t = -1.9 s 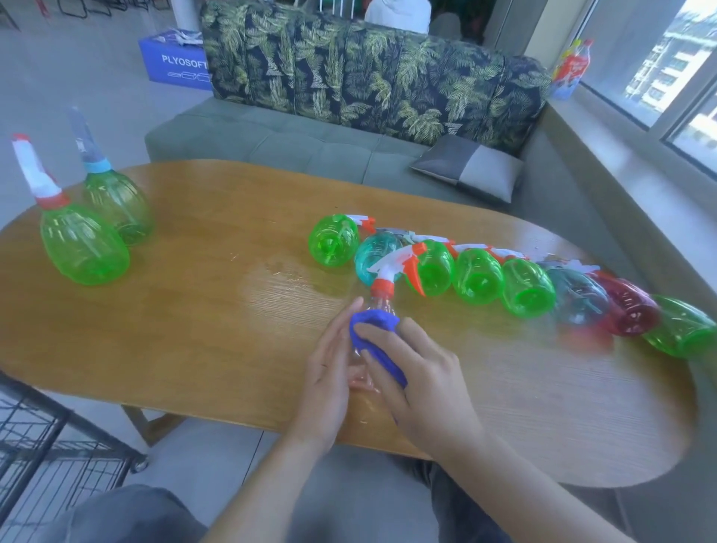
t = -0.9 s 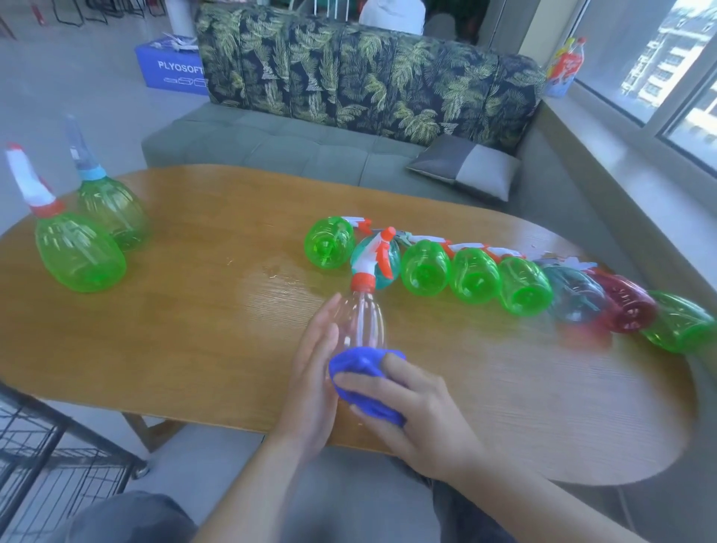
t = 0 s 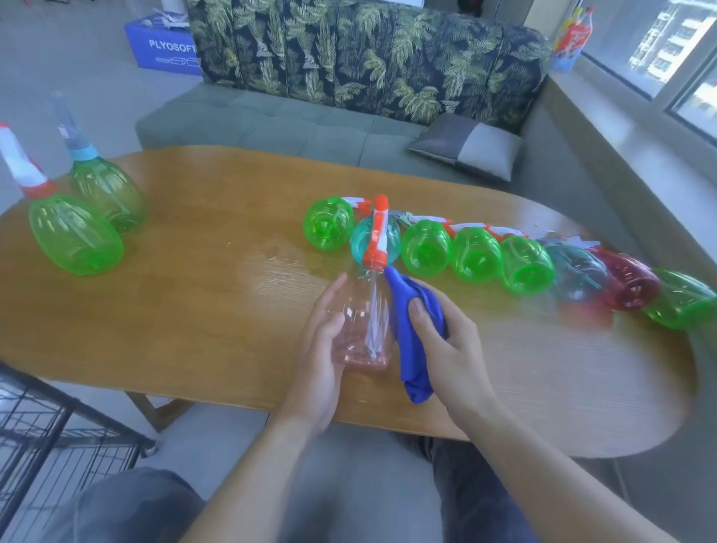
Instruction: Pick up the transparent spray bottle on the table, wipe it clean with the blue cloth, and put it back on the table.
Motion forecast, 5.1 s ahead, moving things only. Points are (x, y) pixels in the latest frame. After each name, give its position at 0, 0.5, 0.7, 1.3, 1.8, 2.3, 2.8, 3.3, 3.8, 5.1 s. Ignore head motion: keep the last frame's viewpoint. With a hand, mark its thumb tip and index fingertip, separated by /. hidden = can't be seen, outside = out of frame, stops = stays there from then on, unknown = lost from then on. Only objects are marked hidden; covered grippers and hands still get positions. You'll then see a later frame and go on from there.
transparent pink spray bottle: (367, 310) (371, 321) (366, 321) (371, 321) (360, 306) (354, 333) (363, 314) (373, 316) (372, 319) (367, 325)
blue cloth: (412, 330) (401, 298) (385, 299) (409, 305) (371, 356) (374, 315) (417, 335) (419, 353) (413, 299) (405, 321)
left hand: (345, 312)/(349, 272) (351, 310)/(352, 276) (349, 310)/(355, 276) (349, 306)/(351, 275) (336, 303)/(345, 274) (341, 301)/(347, 275) (367, 312)/(350, 276) (363, 319)/(352, 275) (349, 307)/(355, 274) (343, 304)/(356, 278)
right hand: (414, 302)/(405, 279) (399, 289)/(393, 255) (381, 289)/(374, 264) (400, 283)/(389, 260) (372, 371)/(353, 345) (368, 323)/(358, 295) (409, 318)/(397, 293) (415, 323)/(406, 299) (402, 272)/(391, 254) (401, 308)/(387, 287)

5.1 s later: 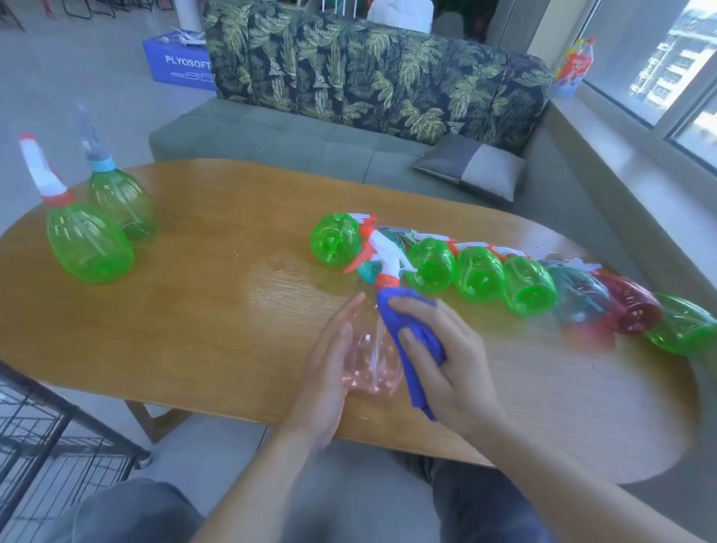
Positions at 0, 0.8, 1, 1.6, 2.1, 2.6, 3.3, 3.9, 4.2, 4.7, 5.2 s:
transparent pink spray bottle: (373, 338) (367, 327) (378, 330) (381, 334) (383, 338) (392, 343) (388, 343) (395, 344) (386, 338) (399, 345) (398, 345)
blue cloth: (411, 336) (437, 345) (454, 310) (421, 267) (413, 279) (419, 252) (398, 272) (427, 250) (435, 268) (435, 249) (470, 259)
left hand: (350, 317)/(363, 291) (377, 329)/(354, 287) (372, 328)/(357, 288) (375, 328)/(361, 291) (391, 347)/(371, 294) (396, 354)/(380, 302) (391, 352)/(375, 302) (396, 353)/(379, 304) (390, 348)/(368, 299) (402, 357)/(384, 310) (404, 358)/(385, 308)
right hand: (407, 323)/(394, 302) (429, 318)/(423, 295) (444, 289)/(448, 264) (408, 265)/(410, 238) (406, 279)/(403, 256) (412, 258)/(408, 237) (400, 279)/(390, 255) (419, 235)/(411, 221) (419, 250)/(419, 258) (418, 235)/(411, 234) (463, 256)/(457, 244)

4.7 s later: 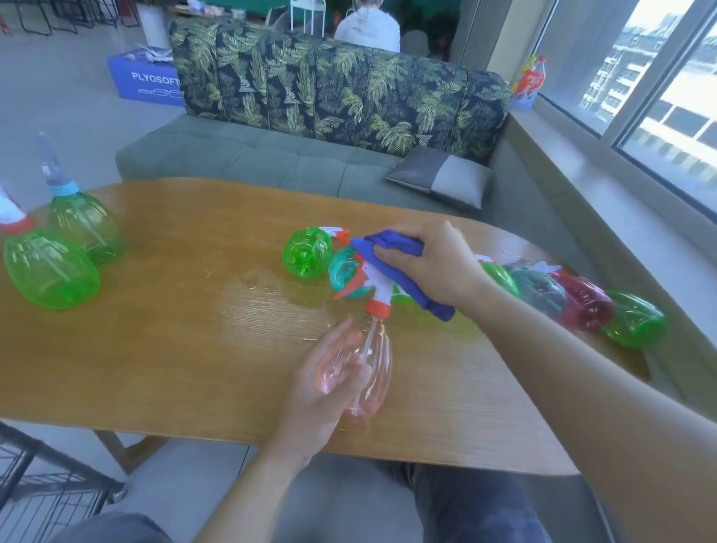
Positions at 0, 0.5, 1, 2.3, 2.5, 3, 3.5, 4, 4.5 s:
transparent pink spray bottle: (370, 355) (369, 355) (368, 357) (341, 333) (344, 332) (340, 331) (346, 342) (346, 347) (350, 342)
blue cloth: (399, 261) (433, 268) (375, 260) (387, 380) (389, 381) (387, 381) (379, 331) (356, 301) (380, 274)
left hand: (373, 367)/(355, 321) (374, 367)/(355, 319) (371, 364)/(354, 320) (342, 336)/(318, 305) (337, 338)/(316, 301) (324, 337)/(320, 301) (346, 342)/(327, 307) (349, 344)/(330, 304) (352, 347)/(330, 305)
right hand: (382, 248)/(376, 248) (426, 266)/(420, 255) (374, 264)/(365, 241) (381, 357)/(379, 337) (382, 357)/(381, 339) (380, 360)/(379, 341) (372, 329)/(369, 303) (351, 311)/(341, 289) (376, 280)/(369, 258)

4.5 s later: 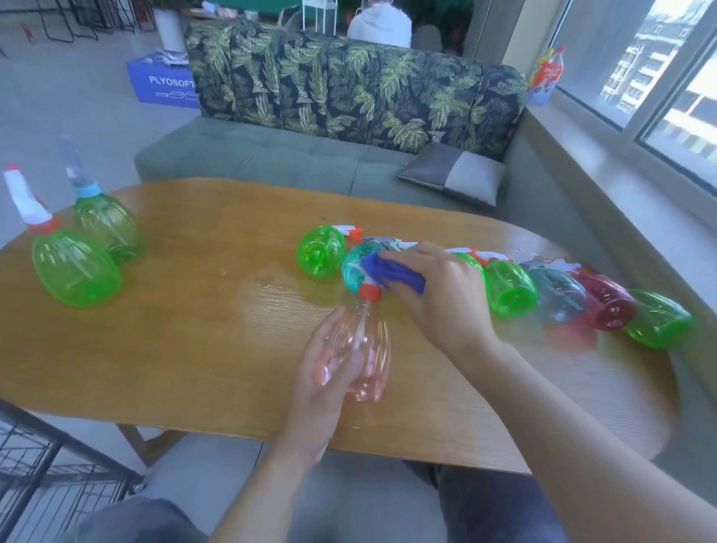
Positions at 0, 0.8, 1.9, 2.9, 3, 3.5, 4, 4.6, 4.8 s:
transparent pink spray bottle: (364, 340) (365, 341) (362, 341) (366, 345) (368, 345) (376, 244) outside hidden hidden
blue cloth: (394, 272) (399, 273) (416, 288) (442, 271) (436, 271) (443, 262) outside hidden hidden
left hand: (366, 345)/(344, 303) (363, 345)/(344, 304) (361, 347)/(344, 304) (367, 352)/(350, 307) (369, 352)/(351, 308) (399, 244)/(346, 194) (578, 150)/outside unknown
right hand: (390, 277)/(383, 256) (389, 277)/(386, 258) (408, 293)/(407, 272) (434, 267)/(433, 249) (427, 270)/(424, 253) (421, 248)/(409, 215) outside unknown

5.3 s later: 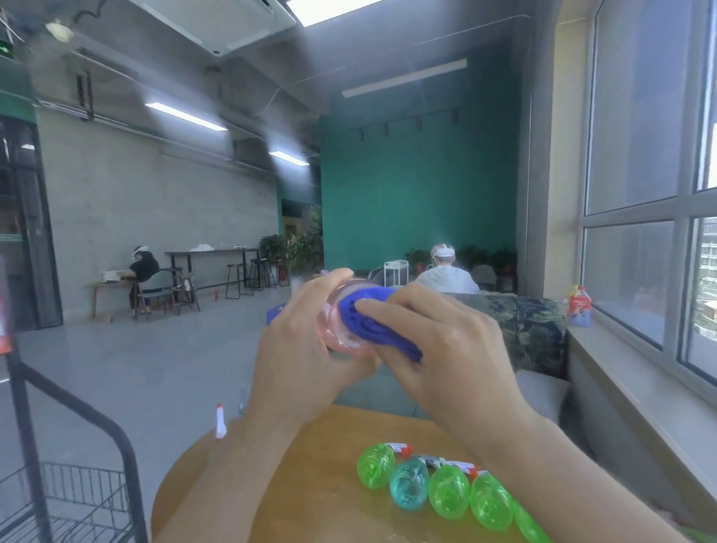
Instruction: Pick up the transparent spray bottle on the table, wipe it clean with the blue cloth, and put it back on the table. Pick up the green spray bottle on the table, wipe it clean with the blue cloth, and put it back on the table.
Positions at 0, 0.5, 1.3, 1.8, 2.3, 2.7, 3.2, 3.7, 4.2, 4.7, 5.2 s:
transparent pink spray bottle: (341, 322) (337, 339) (288, 441) (279, 473) (280, 473) (281, 460) (282, 453) (274, 445) stops
blue cloth: (375, 318) (400, 320) (326, 464) (319, 494) (322, 495) (324, 487) (324, 484) (335, 484) (390, 484) (414, 490) (410, 516)
left hand: (381, 352)/(349, 274) (358, 365)/(331, 301) (276, 441)/(281, 438) (294, 502)/(275, 465) (298, 483)/(269, 459) (294, 476)/(263, 450) (304, 484)/(295, 465) (299, 469)/(288, 452) (373, 490)/(359, 448) (382, 484)/(368, 442) (376, 506)/(353, 477)
right hand: (382, 334)/(364, 308) (383, 310)/(377, 290) (317, 447)/(310, 448) (310, 477)/(305, 472) (315, 479)/(313, 480) (316, 471)/(314, 470) (316, 468)/(314, 466) (328, 467)/(325, 466) (383, 466)/(379, 461) (406, 474)/(403, 465) (408, 491)/(401, 483)

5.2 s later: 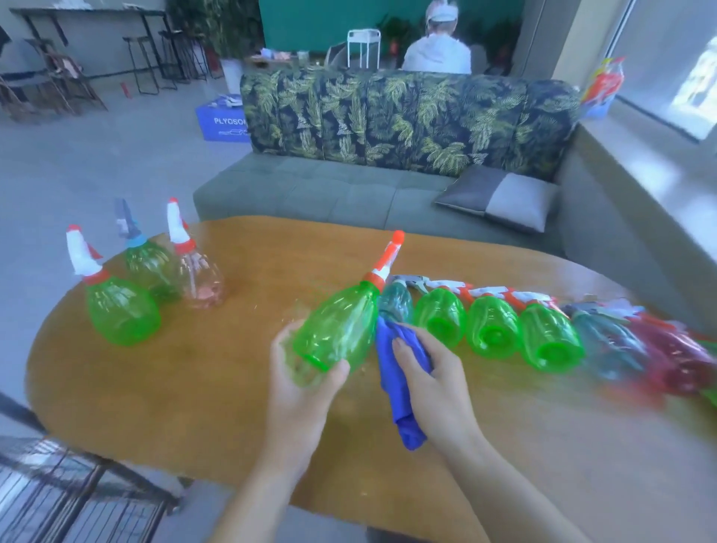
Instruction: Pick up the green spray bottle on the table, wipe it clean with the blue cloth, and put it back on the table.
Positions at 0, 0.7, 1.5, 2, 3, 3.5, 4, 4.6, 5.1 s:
blue cloth: (400, 372) (415, 411) (323, 444) (314, 420) (331, 482) (390, 443) (370, 370) (344, 444) (340, 428)
green spray bottle: (339, 326) (349, 398) (315, 393) (307, 390) (316, 411) (340, 406) (334, 415) (333, 402) (332, 395)
left hand: (350, 369)/(312, 324) (316, 380)/(335, 352) (266, 389)/(318, 355) (258, 393)/(312, 357) (270, 391)/(322, 364) (339, 407)/(332, 357) (315, 395)/(327, 356) stops
right hand: (397, 339)/(387, 329) (414, 380)/(396, 357) (322, 445)/(306, 425) (304, 432)/(298, 399) (331, 490)/(316, 454) (396, 409)/(386, 387) (364, 361)/(362, 337) (349, 451)/(333, 417) (338, 441)/(327, 407)

